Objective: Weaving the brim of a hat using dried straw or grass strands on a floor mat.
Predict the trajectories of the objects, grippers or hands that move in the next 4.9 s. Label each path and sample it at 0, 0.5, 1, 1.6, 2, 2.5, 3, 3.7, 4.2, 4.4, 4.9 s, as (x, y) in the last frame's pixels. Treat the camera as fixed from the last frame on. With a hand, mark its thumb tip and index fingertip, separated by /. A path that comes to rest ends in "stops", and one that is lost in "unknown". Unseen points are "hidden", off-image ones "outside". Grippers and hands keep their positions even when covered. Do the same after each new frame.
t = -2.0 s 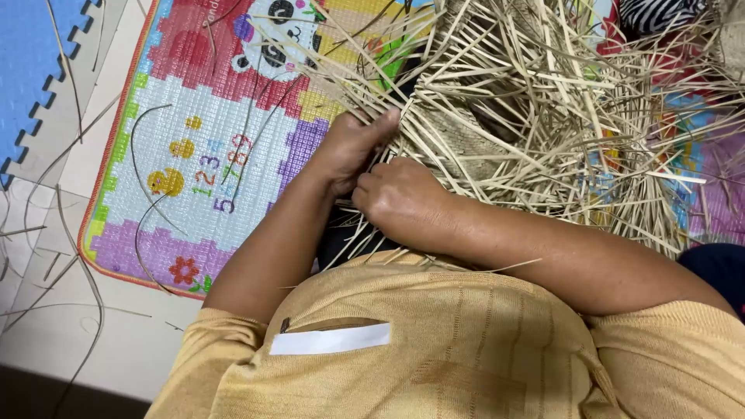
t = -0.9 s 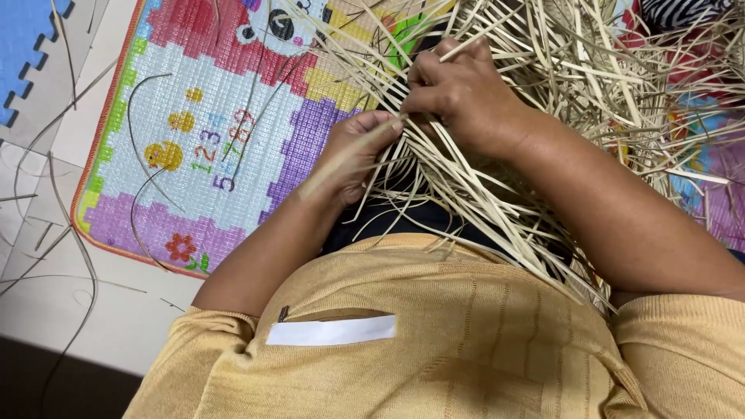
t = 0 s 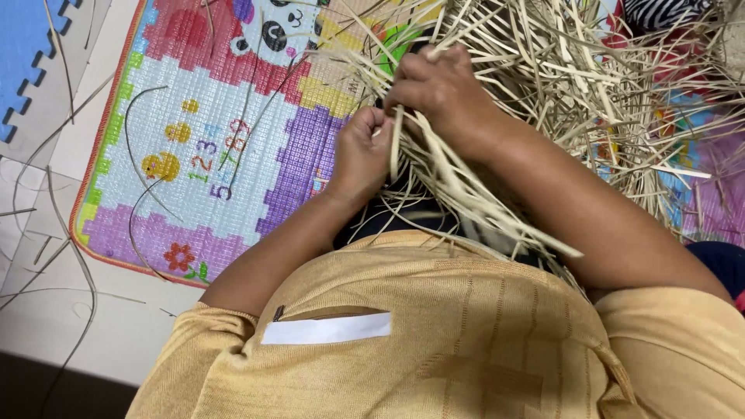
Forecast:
left hand: (394, 126)/(393, 130) (397, 121)/(402, 130) (394, 120)/(401, 122) (397, 111)/(397, 119) (398, 115)/(400, 117) (396, 104)/(390, 118) (398, 106)/(401, 100) (401, 104)/(399, 111) (406, 101)/(408, 95) (407, 100)/(407, 97) (405, 91)/(400, 108)
right hand: (395, 110)/(391, 114) (410, 118)/(408, 114) (421, 131)/(407, 130) (404, 87)/(400, 96) (402, 96)/(403, 100) (415, 126)/(405, 115) (408, 93)/(410, 91) (403, 98)/(403, 99) (408, 89)/(407, 80) (414, 90)/(413, 83) (429, 106)/(415, 103)

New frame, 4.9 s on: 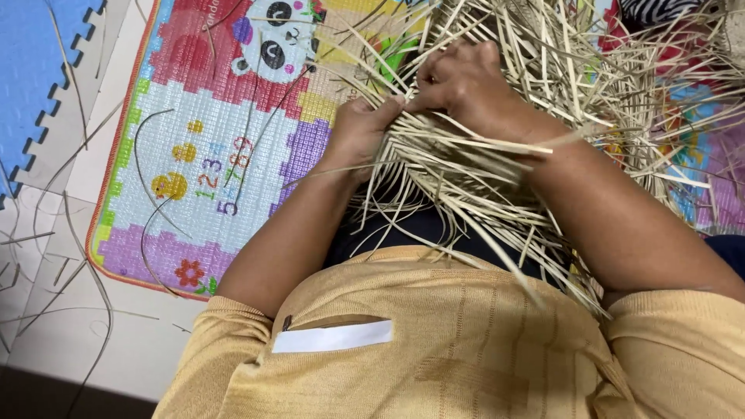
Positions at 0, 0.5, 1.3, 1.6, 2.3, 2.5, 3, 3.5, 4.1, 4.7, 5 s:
left hand: (396, 102)/(393, 118) (396, 109)/(394, 115) (400, 104)/(403, 110) (404, 103)/(401, 118) (397, 99)/(400, 103) (399, 100)/(398, 104) (403, 98)/(394, 108) (403, 98)/(401, 102) (405, 102)/(395, 117) (389, 113)/(392, 135) (380, 145)/(377, 146)
right hand: (419, 115)/(406, 113) (403, 73)/(394, 65) (415, 106)/(416, 109) (406, 96)/(408, 105) (416, 107)/(422, 115) (426, 109)/(421, 106) (434, 106)/(445, 108) (419, 28)/(423, 22) (419, 110)/(436, 116) (364, 184)/(368, 187) (362, 193)/(368, 193)

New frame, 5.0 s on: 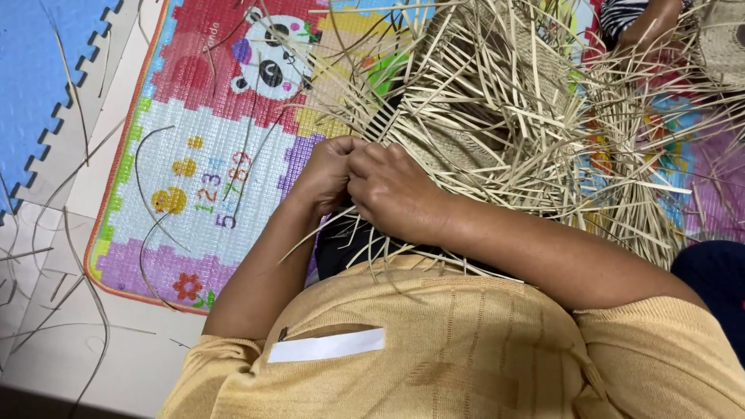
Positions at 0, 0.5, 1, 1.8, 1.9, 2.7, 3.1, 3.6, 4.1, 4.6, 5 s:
partly woven straw hat: (477, 119) (465, 129) (460, 132) (450, 124) (450, 123) (462, 136) (455, 136) (451, 136) (457, 133) (459, 127) (461, 123)
left hand: (374, 150)/(371, 152) (374, 149)/(374, 159) (374, 149)/(379, 156) (370, 153)/(379, 161) (370, 155)/(376, 158) (374, 146)/(377, 151) (372, 149)/(381, 148) (375, 147)/(380, 151) (371, 143)/(377, 143) stops
right hand: (356, 197)/(363, 197) (443, 127)/(461, 72) (426, 82)/(422, 78) (377, 71)/(376, 65) (384, 68)/(384, 65) (433, 135)/(417, 124) (411, 126)/(414, 125) (378, 139)/(385, 137) (399, 146)/(388, 145) (392, 130)/(379, 129) (380, 127)/(381, 131)

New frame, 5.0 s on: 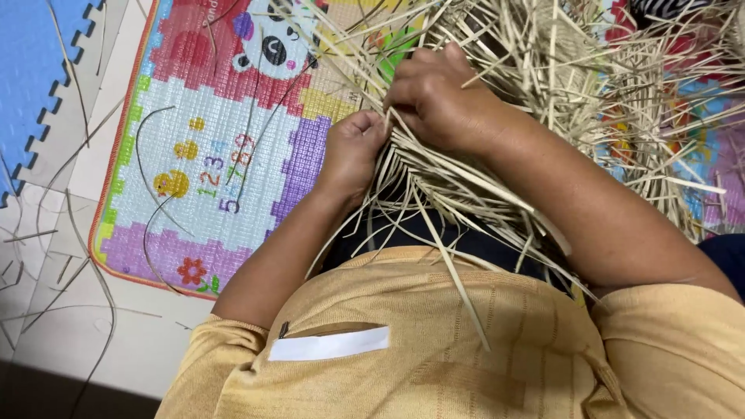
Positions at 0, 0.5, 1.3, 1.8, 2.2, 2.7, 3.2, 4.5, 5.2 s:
left hand: (387, 126)/(392, 130) (387, 117)/(393, 123) (387, 119)/(383, 130) (387, 116)/(391, 121) (392, 114)/(391, 120) (390, 109)/(388, 119) (392, 109)/(391, 120) (404, 103)/(403, 110) (393, 98)/(400, 107)
right hand: (396, 115)/(396, 119) (410, 134)/(396, 127) (395, 109)/(401, 110) (397, 110)/(405, 132) (390, 64)/(383, 68) (415, 104)/(407, 101) (412, 103)/(408, 113) (413, 92)/(400, 94) (416, 102)/(406, 100)

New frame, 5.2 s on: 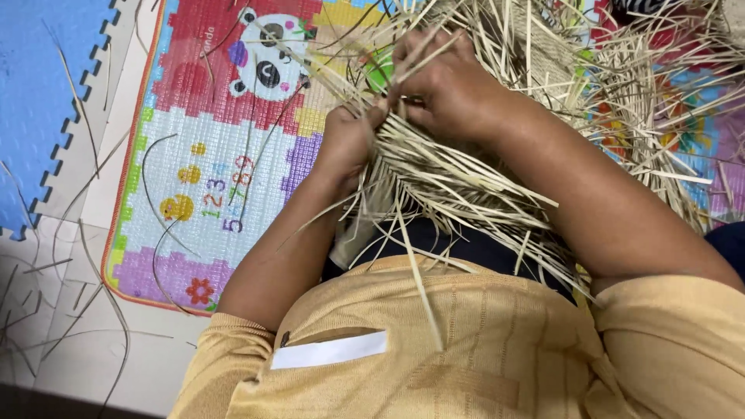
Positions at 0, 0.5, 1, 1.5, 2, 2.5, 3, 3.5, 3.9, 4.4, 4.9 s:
left hand: (383, 109)/(390, 117) (392, 116)/(392, 119) (394, 110)/(399, 115) (392, 108)/(389, 115) (391, 109)/(396, 115) (390, 109)/(393, 105) (388, 101)/(380, 110) (388, 103)/(383, 104) (389, 101)/(385, 108) (386, 103)/(383, 109) (386, 107)/(385, 103)
right hand: (404, 111)/(394, 110) (362, 78)/(361, 75) (422, 97)/(423, 93) (408, 123)/(407, 93) (429, 111)/(406, 81) (402, 92)/(394, 90) (401, 78)/(399, 86) (413, 89)/(411, 86) (414, 88)/(400, 86) (415, 107)/(407, 107) (373, 68)/(358, 64)

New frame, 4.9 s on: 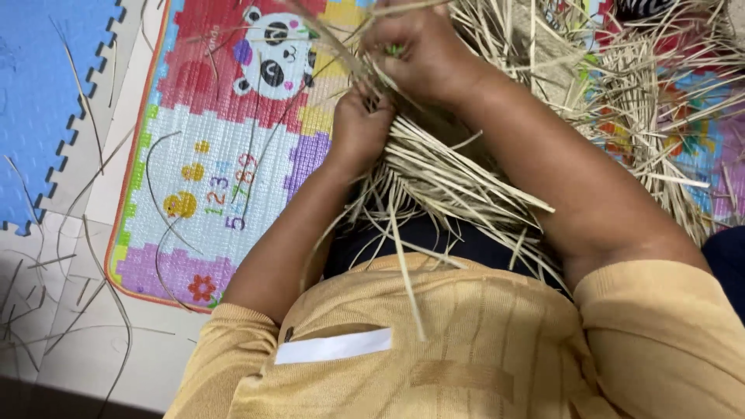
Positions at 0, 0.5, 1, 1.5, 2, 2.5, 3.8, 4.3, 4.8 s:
partly woven straw hat: (475, 111) (478, 113) (474, 115) (470, 119) (471, 119) (472, 113) (471, 114) (465, 117) (455, 113)
left hand: (388, 102)/(386, 98) (395, 88)/(399, 102) (397, 94)/(400, 99) (391, 94)/(384, 105) (397, 98)/(394, 105) (396, 100)/(379, 99) (401, 105)/(395, 119) (405, 97)/(406, 99) (406, 95)/(397, 111)
right hand: (375, 63)/(360, 59) (421, 96)/(420, 94) (429, 64)/(420, 53) (445, 77)/(449, 75) (437, 91)/(425, 81) (406, 112)/(411, 87) (431, 100)/(446, 73) unknown

